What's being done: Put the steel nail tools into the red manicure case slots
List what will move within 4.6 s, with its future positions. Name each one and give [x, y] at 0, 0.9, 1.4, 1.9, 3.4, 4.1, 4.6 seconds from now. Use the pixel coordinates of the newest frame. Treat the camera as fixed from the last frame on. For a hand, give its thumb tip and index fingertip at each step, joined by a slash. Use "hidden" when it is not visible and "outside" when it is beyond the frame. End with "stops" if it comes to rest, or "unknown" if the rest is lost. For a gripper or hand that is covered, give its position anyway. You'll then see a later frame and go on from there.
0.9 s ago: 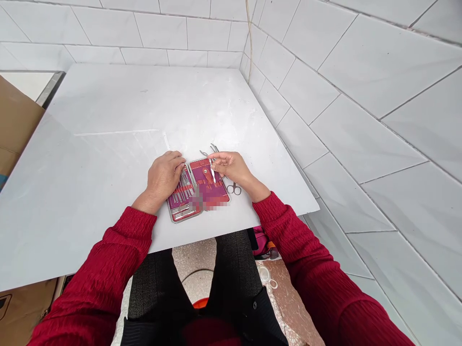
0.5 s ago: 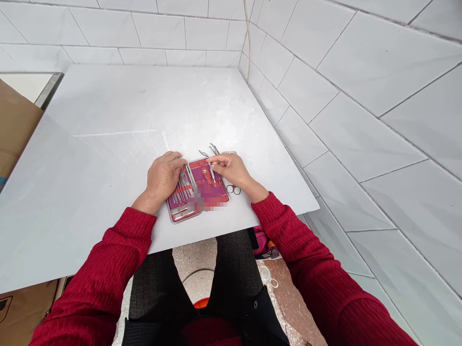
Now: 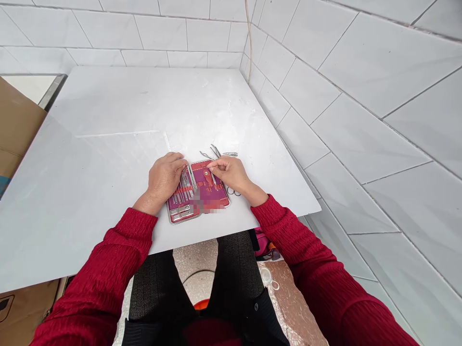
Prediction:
left hand: [181, 165]/[189, 168] [182, 165]/[190, 169] [181, 165]/[189, 168] [181, 166]/[189, 169] [211, 181]/[214, 179] stops
right hand: [211, 168]/[206, 169] [222, 163]/[219, 162] [226, 170]/[224, 175] [228, 171]/[226, 175] [219, 164]/[211, 152] [217, 167]/[208, 155] [217, 167]/[208, 158]

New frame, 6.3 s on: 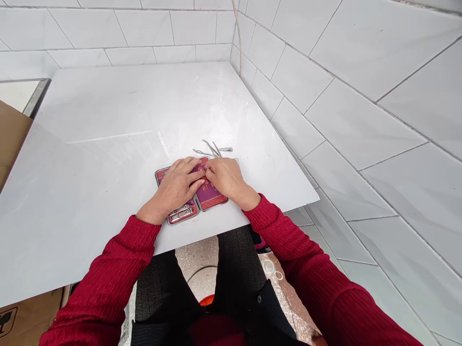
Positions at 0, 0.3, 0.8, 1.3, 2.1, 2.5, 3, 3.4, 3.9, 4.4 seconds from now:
flat steel tweezers: [217, 149] [217, 149] [217, 149] [214, 147] [212, 170] [213, 171] [213, 172] [213, 172] hidden hidden
left hand: [204, 180]/[210, 177] [204, 180]/[209, 177] [204, 180]/[208, 177] [203, 180]/[209, 177] [204, 180]/[210, 176] [205, 180]/[210, 178] [205, 180]/[209, 177] [205, 180]/[209, 177] [182, 164]/[187, 166] [177, 165]/[179, 169]
right hand: [208, 169]/[207, 176] [210, 166]/[206, 169] [226, 154]/[225, 159] [216, 151]/[215, 156] [208, 168]/[211, 169] [204, 166]/[208, 163] [204, 161]/[205, 165] [205, 158]/[206, 162] [220, 146]/[220, 150] [220, 146]/[220, 151]

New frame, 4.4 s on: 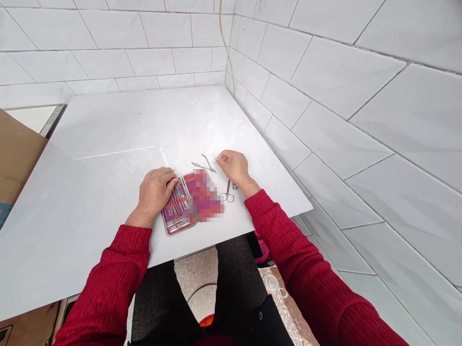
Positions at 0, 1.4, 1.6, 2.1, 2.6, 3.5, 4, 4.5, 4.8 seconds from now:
steel cuticle nipper: [206, 165] [207, 158] [209, 158] [205, 163] [198, 171] [201, 176] [202, 180] [202, 188] [202, 188]
left hand: [177, 178]/[179, 182] [200, 184]/[202, 185] [199, 182]/[200, 186] [200, 185]/[202, 187] [199, 185]/[203, 187] [195, 180]/[199, 178] [193, 181]/[196, 181] stops
right hand: [217, 160]/[218, 164] [204, 161]/[200, 148] [208, 161]/[205, 149] [206, 156]/[200, 147] [200, 163]/[192, 164] [202, 170]/[195, 168] [205, 170]/[200, 174] [233, 162]/[227, 157] [237, 163]/[231, 166]

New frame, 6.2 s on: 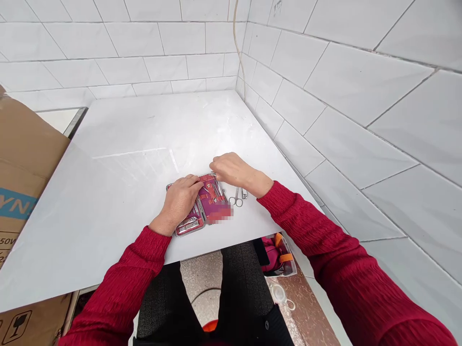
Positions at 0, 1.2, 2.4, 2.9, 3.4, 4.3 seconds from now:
steel cuticle pusher: [214, 179] [202, 184] hidden hidden hidden hidden
small steel scissors: [236, 198] [236, 198] [237, 195] [221, 199] [208, 203] [208, 199]
left hand: [200, 186]/[205, 188] [200, 187]/[205, 188] [189, 186]/[195, 188] [191, 187]/[196, 190] stops
right hand: [219, 172]/[218, 174] [207, 175]/[208, 179] [244, 190]/[247, 196] [228, 202]/[229, 201] [211, 206]/[212, 209] [210, 199]/[211, 200]

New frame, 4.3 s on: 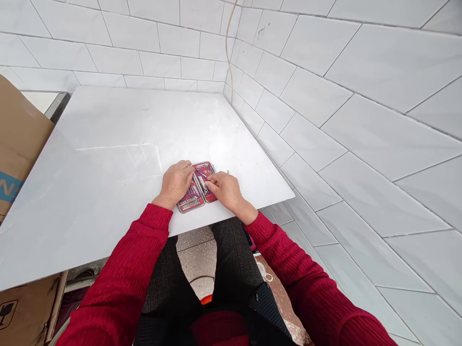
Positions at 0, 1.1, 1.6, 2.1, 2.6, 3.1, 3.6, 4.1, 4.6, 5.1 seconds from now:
small steel nail clipper: hidden [228, 180] [232, 183] [219, 194] [216, 190] [214, 187] [217, 184] stops
left hand: [193, 171]/[195, 176] [193, 170]/[196, 176] [192, 171]/[195, 176] [191, 171]/[195, 176] [193, 172]/[195, 176] [192, 170]/[194, 175] [177, 179]/[181, 178] [186, 212]/[184, 201] stops
right hand: [209, 181]/[209, 183] [235, 185]/[235, 185] [237, 191]/[239, 196] [226, 202]/[229, 205] [218, 198]/[222, 201] [217, 192]/[218, 197] [228, 191]/[227, 195] stops

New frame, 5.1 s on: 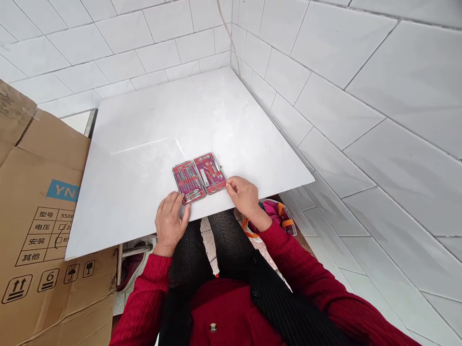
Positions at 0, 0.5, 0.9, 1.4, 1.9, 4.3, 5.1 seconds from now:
large steel nail clipper: [193, 196] [193, 196] [193, 196] [193, 196] [193, 195] [152, 198] [152, 198]
right hand: [229, 184]/[226, 187] [228, 185]/[227, 187] [228, 185]/[228, 188] [196, 198]/[193, 193] [199, 197]/[200, 193] [178, 179]/[176, 180] [177, 172]/[177, 174]

